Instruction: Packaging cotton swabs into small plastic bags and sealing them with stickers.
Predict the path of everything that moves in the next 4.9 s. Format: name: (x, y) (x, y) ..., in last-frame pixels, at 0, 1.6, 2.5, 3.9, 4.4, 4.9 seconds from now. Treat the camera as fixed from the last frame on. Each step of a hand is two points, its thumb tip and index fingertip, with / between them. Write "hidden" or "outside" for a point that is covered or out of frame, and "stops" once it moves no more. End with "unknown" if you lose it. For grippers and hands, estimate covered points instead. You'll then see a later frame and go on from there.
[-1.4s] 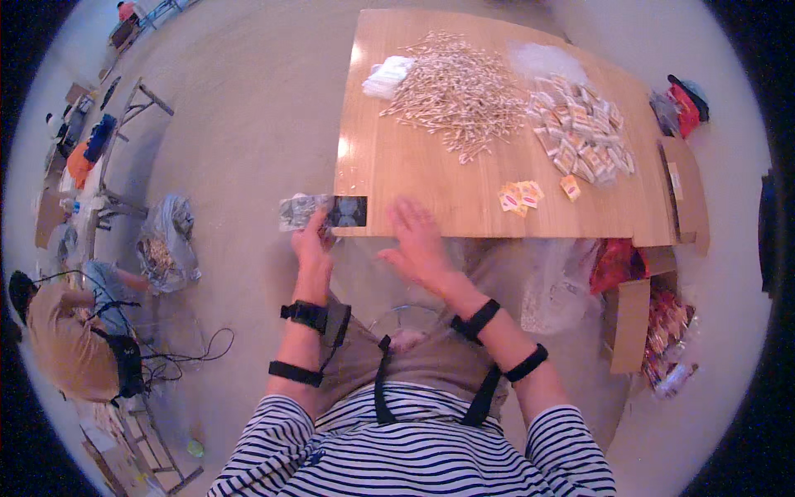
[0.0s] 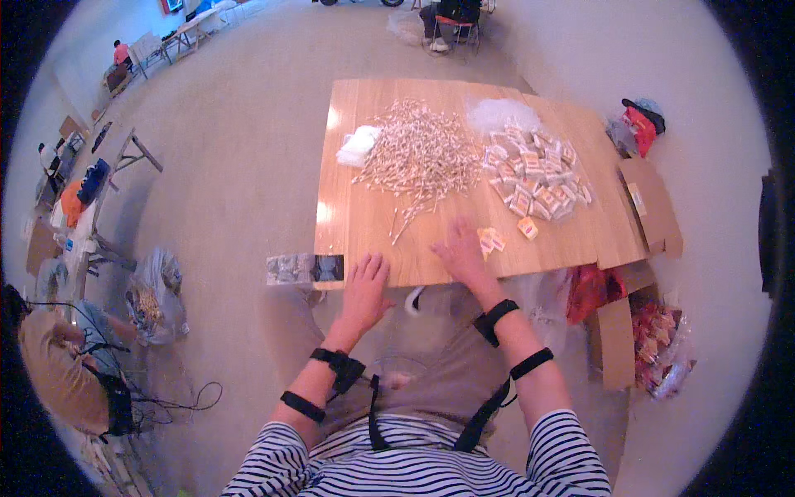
left hand: (389, 305)/(386, 263) (411, 284)/(399, 241) (378, 321)/(383, 277) (391, 310)/(381, 269) (381, 311)/(369, 267) (390, 317)/(377, 266)
right hand: (433, 249)/(453, 220) (429, 217)/(441, 200) (400, 237)/(403, 236) (398, 247)/(396, 243) (393, 263)/(393, 260) (399, 264)/(394, 262)

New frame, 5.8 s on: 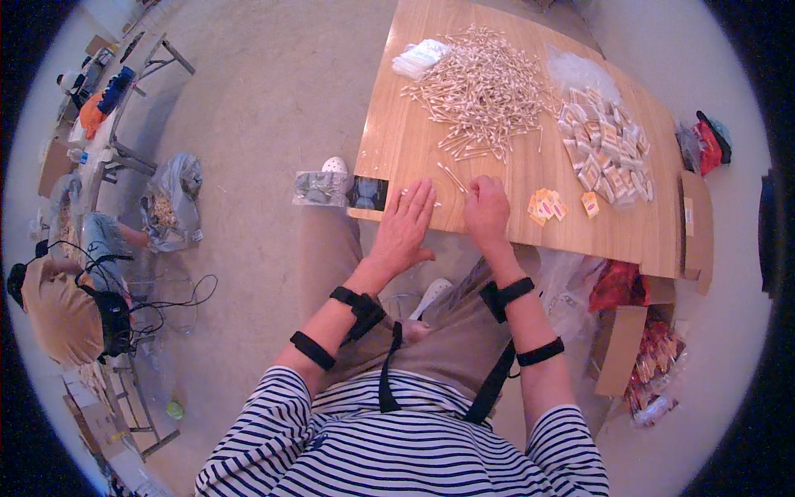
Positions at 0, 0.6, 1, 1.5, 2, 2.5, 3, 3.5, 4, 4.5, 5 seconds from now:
right hand: (471, 193)/(471, 190) (455, 181)/(455, 176) (453, 184)/(450, 178) (449, 181)/(451, 178) (454, 175)/(455, 173) (442, 184)/(443, 183) (459, 149)/(463, 147) (474, 183)/(472, 179) (472, 175)/(473, 169) (483, 145)/(485, 145) (491, 173)/(492, 172)

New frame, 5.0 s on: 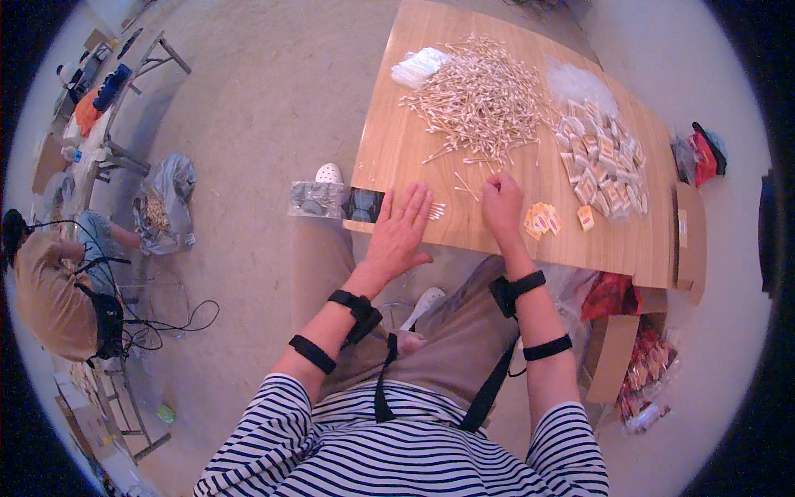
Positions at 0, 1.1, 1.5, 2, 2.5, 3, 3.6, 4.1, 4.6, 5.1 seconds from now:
wooden cotton swab: (467, 186) (466, 186) (436, 193) hidden hidden hidden hidden hidden hidden hidden
wooden cotton swab: (436, 155) (436, 155) (436, 155) (440, 171) (444, 186) (444, 181) hidden hidden hidden hidden
right hand: (488, 185)/(489, 184) (476, 190)/(476, 187) (446, 193)/(444, 189) (434, 154)/(438, 148) (461, 195)/(463, 193) (452, 189)/(454, 185) (488, 185)/(487, 183) (482, 169)/(482, 161) (467, 185)/(471, 182) (456, 190)/(456, 186)

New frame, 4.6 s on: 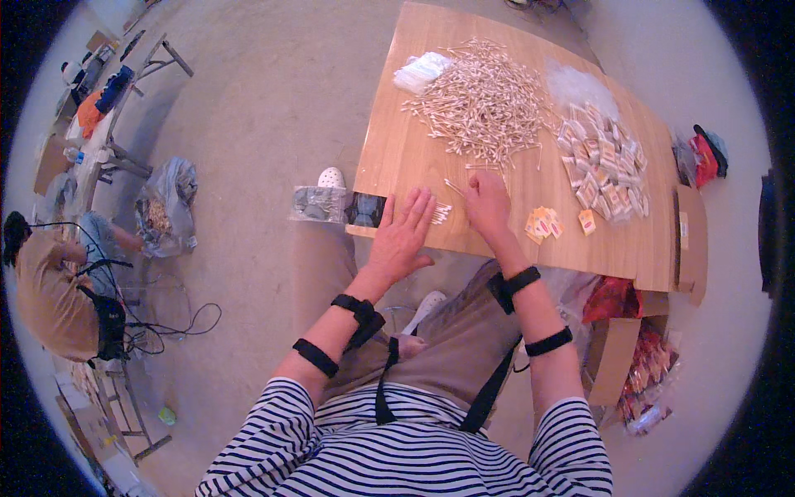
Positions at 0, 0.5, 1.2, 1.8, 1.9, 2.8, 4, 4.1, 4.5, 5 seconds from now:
left hand: (428, 264)/(433, 199) (427, 263)/(432, 199) (427, 264)/(433, 200) (424, 261)/(431, 200) (426, 258)/(431, 200) (408, 262)/(406, 203) (399, 246)/(410, 200) stops
right hand: (468, 189)/(471, 186) (457, 194)/(457, 191) (478, 196)/(479, 190) (439, 227)/(443, 196) (433, 248)/(442, 201) (427, 251)/(433, 202) (422, 243)/(423, 196) (419, 246)/(423, 197) (425, 250)/(445, 197) (422, 241)/(438, 190)

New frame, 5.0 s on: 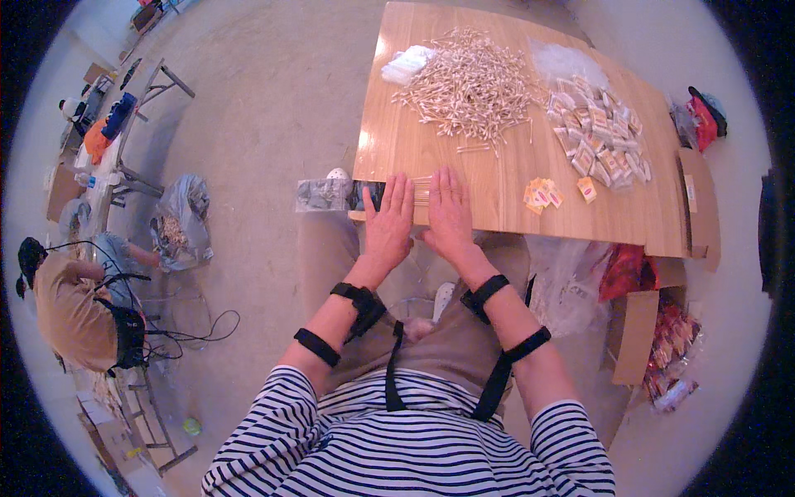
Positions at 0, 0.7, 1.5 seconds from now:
left hand: (403, 232)/(408, 182) (397, 247)/(388, 189) (409, 237)/(397, 182)
right hand: (428, 227)/(437, 174) (418, 228)/(422, 177) (415, 228)/(421, 177)

